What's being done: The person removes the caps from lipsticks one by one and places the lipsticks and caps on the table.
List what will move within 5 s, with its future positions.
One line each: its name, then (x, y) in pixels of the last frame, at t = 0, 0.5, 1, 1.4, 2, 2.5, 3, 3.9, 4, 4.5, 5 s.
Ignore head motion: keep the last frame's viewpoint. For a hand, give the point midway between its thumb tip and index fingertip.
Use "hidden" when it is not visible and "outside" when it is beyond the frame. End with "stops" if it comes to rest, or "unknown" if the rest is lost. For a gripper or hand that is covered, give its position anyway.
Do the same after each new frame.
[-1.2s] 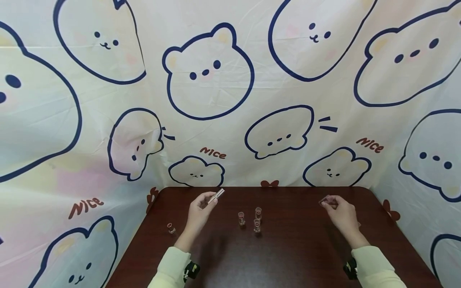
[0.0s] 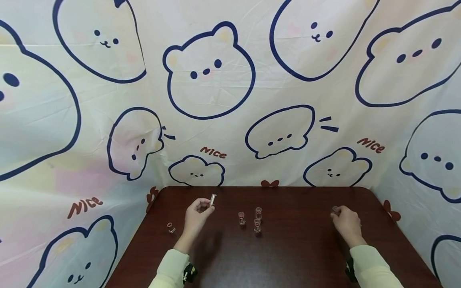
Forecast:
gold lipstick tube: (212, 201) (209, 203) (206, 205) (204, 206) (201, 208) (199, 210) (195, 211) (191, 214) stops
left hand: (208, 205) (205, 207) (203, 209) (201, 210) (198, 211) (197, 212) (192, 213) (188, 215) stops
right hand: (331, 214) (331, 215) (331, 217) (332, 219) (332, 218) (332, 218) (332, 218) (332, 220) (332, 221) (332, 219) (332, 223)

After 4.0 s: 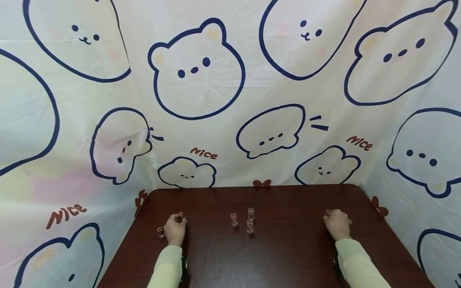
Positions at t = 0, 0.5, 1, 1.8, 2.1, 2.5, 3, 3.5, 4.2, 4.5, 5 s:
right hand: (323, 219) (323, 217) (323, 221) (322, 212) (318, 204) (295, 203) (267, 212) (253, 223) (245, 226) stops

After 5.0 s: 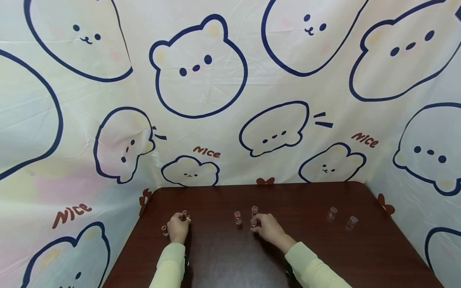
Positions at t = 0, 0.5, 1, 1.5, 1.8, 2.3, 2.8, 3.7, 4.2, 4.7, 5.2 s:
gold lipstick tube: (254, 228) (256, 226) (260, 221) (264, 216) (266, 212) (266, 211) (261, 208) (262, 199) (261, 195) stops
clear lipstick cap: (254, 222) (257, 219) (262, 215) (268, 211) (270, 208) (273, 206) (269, 203) (270, 197) (271, 193) stops
left hand: (183, 219) (183, 218) (183, 217) (182, 217) (182, 214) (180, 208) (192, 200) (224, 195) (239, 196) (248, 195) (251, 195)
right hand: (248, 227) (249, 225) (254, 220) (259, 215) (260, 213) (262, 210) (263, 205) (265, 196) (264, 194) stops

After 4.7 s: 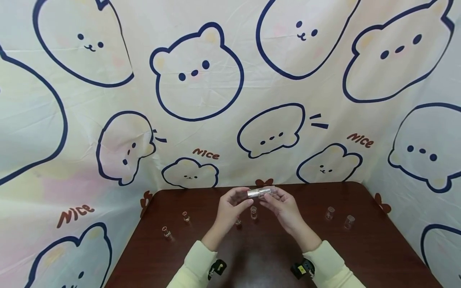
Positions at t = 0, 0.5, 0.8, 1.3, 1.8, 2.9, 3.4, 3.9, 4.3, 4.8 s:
gold lipstick tube: (256, 194) (255, 193) (255, 193) (254, 194) (254, 195) (245, 194) (241, 194) (236, 194) (231, 194) (226, 196)
clear lipstick cap: (267, 191) (266, 191) (265, 191) (264, 193) (264, 193) (278, 191) (282, 190) (289, 190) (296, 192) (305, 195)
left hand: (246, 195) (248, 194) (249, 194) (249, 196) (249, 196) (237, 196) (234, 195) (230, 194) (226, 194) (221, 198)

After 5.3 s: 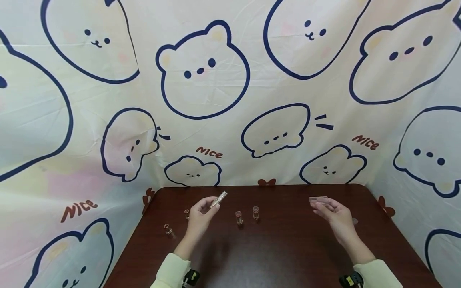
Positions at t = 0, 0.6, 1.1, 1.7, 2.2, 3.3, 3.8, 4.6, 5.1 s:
gold lipstick tube: (219, 200) (205, 205) (198, 210) (194, 212) (192, 213) (189, 220) stops
clear lipstick cap: (318, 200) (325, 204) (330, 209) (338, 217) (344, 222) (343, 225) stops
left hand: (214, 203) (201, 210) (195, 215) (191, 217) (189, 218) (186, 222) stops
right hand: (311, 201) (317, 204) (323, 208) (334, 217) (338, 222) (335, 227) stops

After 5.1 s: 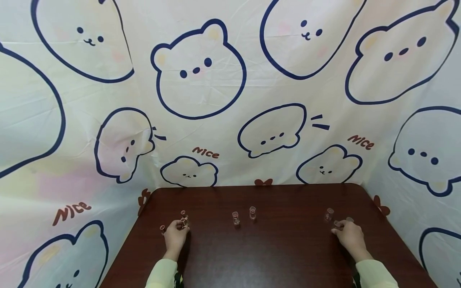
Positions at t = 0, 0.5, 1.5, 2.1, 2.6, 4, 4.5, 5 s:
right hand: (331, 228) (331, 228) (330, 229) (331, 229) (332, 228) (262, 214) (252, 214) (246, 214)

